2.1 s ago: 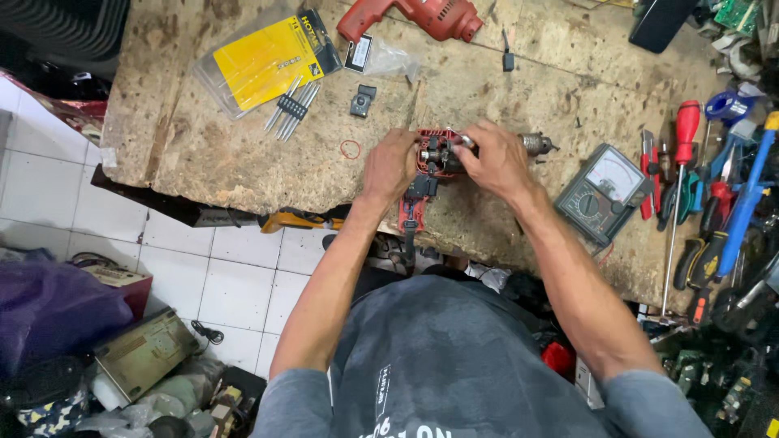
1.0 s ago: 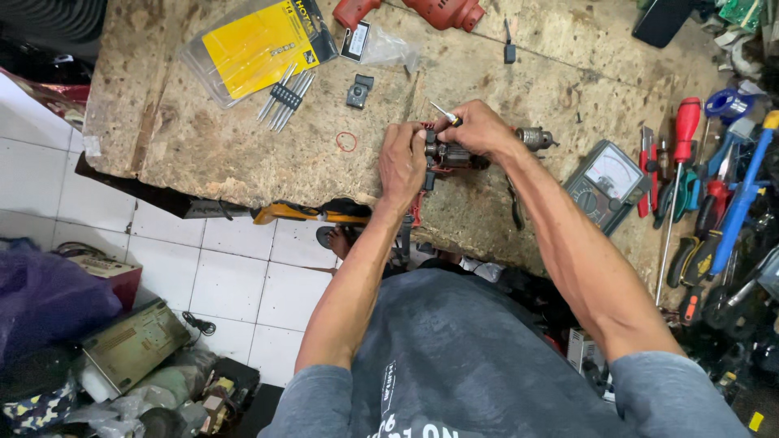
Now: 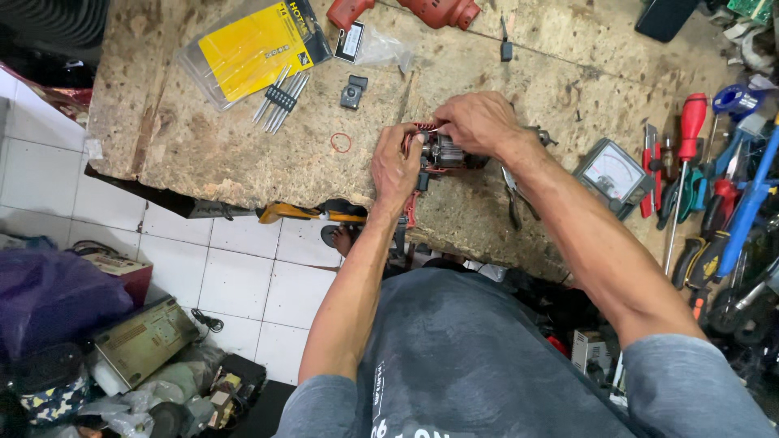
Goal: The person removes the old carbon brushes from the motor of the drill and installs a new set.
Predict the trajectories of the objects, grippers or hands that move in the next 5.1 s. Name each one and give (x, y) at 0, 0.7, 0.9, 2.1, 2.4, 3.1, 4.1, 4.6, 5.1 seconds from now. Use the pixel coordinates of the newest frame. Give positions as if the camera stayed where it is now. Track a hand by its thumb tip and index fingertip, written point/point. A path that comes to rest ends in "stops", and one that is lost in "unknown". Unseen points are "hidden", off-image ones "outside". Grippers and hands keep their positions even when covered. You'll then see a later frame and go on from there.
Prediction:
small black and yellow screwdriver: (438, 129) hidden hidden (444, 128) (442, 154) (433, 186) (412, 198) (409, 191) (489, 190)
left hand: (419, 140)/(417, 132) (416, 133)/(416, 133) (414, 135)/(416, 133) (418, 133)/(419, 128) (416, 132)/(419, 126) (408, 139)/(420, 130) (420, 139)/(418, 143) (422, 144)/(424, 140) (428, 142)/(434, 130)
right hand: (444, 132)/(448, 130) (444, 133)/(448, 133) (443, 132)/(447, 132) (451, 134)/(451, 133) (444, 173)/(445, 164) (426, 171)/(426, 161) (415, 179)/(420, 177) (413, 171)/(415, 168) (477, 196)/(495, 180)

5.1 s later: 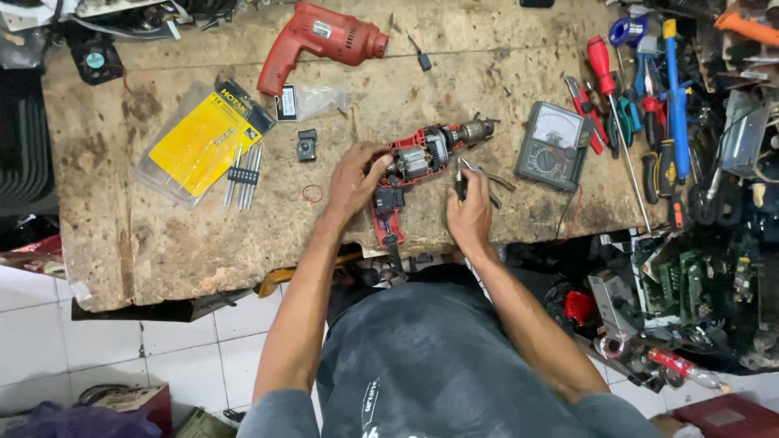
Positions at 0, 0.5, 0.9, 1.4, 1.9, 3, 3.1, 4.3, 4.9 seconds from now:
needle-nose pliers: (491, 181) (491, 181) (500, 162) (412, 144) hidden hidden hidden hidden hidden
left hand: (390, 161)/(390, 149) (395, 174)/(371, 147) (395, 175)/(367, 149) (392, 172)/(366, 149) (392, 172)/(370, 148) (391, 172)/(375, 147) stops
right hand: (452, 191)/(462, 171) (518, 180)/(522, 174) (509, 177)/(518, 179) (423, 158)/(443, 148) (394, 154)/(407, 151) (386, 143)/(400, 144) (381, 145)/(403, 144) (385, 137)/(399, 137) (395, 138)/(414, 136)

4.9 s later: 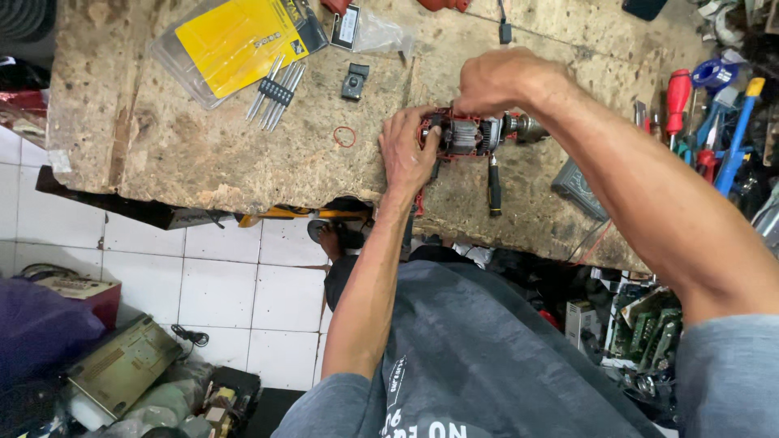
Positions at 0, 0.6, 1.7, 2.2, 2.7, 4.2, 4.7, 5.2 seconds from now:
needle-nose pliers: hidden hidden hidden (528, 58) (547, 68) stops
black carbon brush holder: (439, 122) (439, 122) (439, 122) (439, 122) (442, 124) (435, 110) (439, 106) (432, 110)
left hand: (437, 131)/(435, 111) (439, 128)/(432, 109) (442, 128)/(435, 111) (441, 129)/(435, 111) (431, 123)/(441, 116) (426, 106)/(430, 93) (433, 108)/(436, 91) (431, 114)/(433, 93)
right hand: (462, 108)/(485, 112) (440, 125)/(466, 127) (458, 107)/(475, 119) (524, 72)/(526, 82) (455, 122)/(454, 108) (445, 112)/(441, 102) (449, 110)/(449, 99) (441, 112)/(444, 103)

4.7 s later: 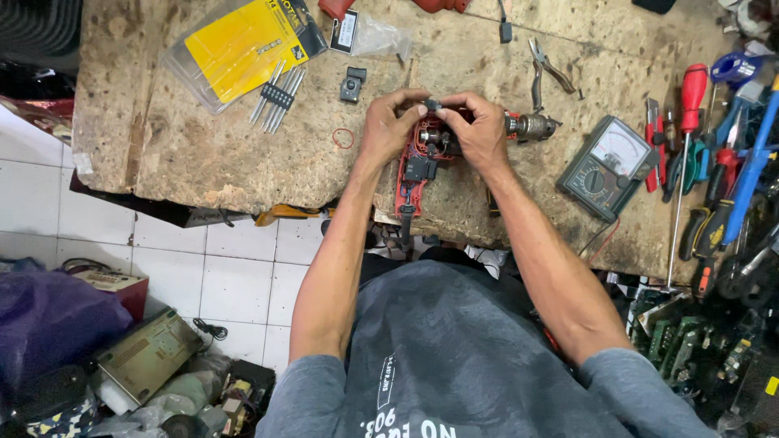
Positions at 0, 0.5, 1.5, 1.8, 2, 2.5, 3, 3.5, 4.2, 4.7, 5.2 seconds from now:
left hand: (426, 108)/(429, 91) (423, 114)/(424, 94) (416, 114)/(415, 97) (414, 114)/(416, 96) (413, 112)/(415, 96) (422, 122)/(416, 101) (426, 123)/(423, 105) stops
right hand: (441, 109)/(440, 98) (431, 111)/(434, 103) (435, 111)/(436, 105) (432, 111)/(433, 105) (431, 110)/(431, 105) (429, 118)/(432, 109) (430, 119)/(431, 111) (431, 125)/(435, 111) (435, 117)/(438, 108) (434, 115)/(437, 110) (431, 121)/(430, 100)

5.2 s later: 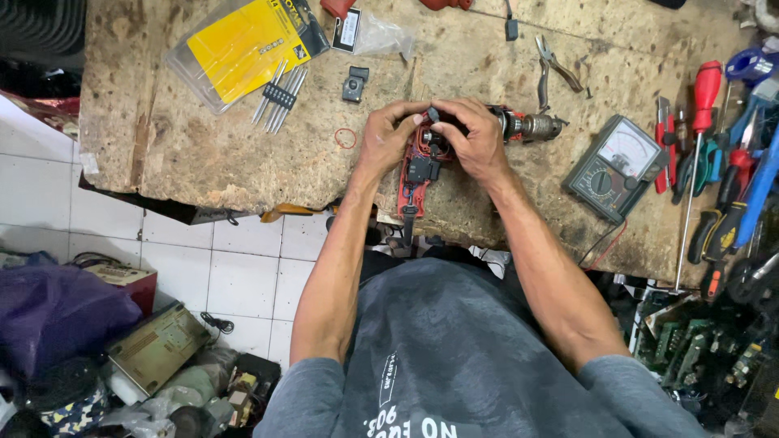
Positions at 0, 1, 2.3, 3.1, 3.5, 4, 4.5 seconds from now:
right hand: (433, 123)/(433, 102) (429, 129)/(431, 108) (430, 132)/(431, 104) (431, 130)/(432, 105) (430, 130)/(431, 105) (430, 129)/(430, 106) (433, 126)/(439, 120)

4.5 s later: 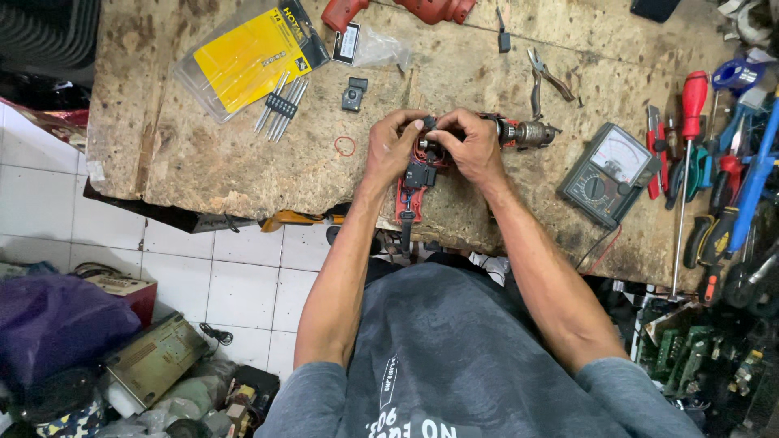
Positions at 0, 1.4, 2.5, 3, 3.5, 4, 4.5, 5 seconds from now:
left hand: (420, 121)/(428, 111) (426, 126)/(437, 112) (425, 128)/(438, 114) (426, 129)/(440, 117) (427, 134)/(433, 115) (423, 129)/(428, 123) (421, 128)/(428, 124) (426, 140)/(429, 136)
right hand: (430, 133)/(435, 128) (434, 128)/(439, 125) (434, 130)/(438, 130) (430, 129)/(440, 123) (430, 136)/(431, 121) (430, 140)/(432, 119) stops

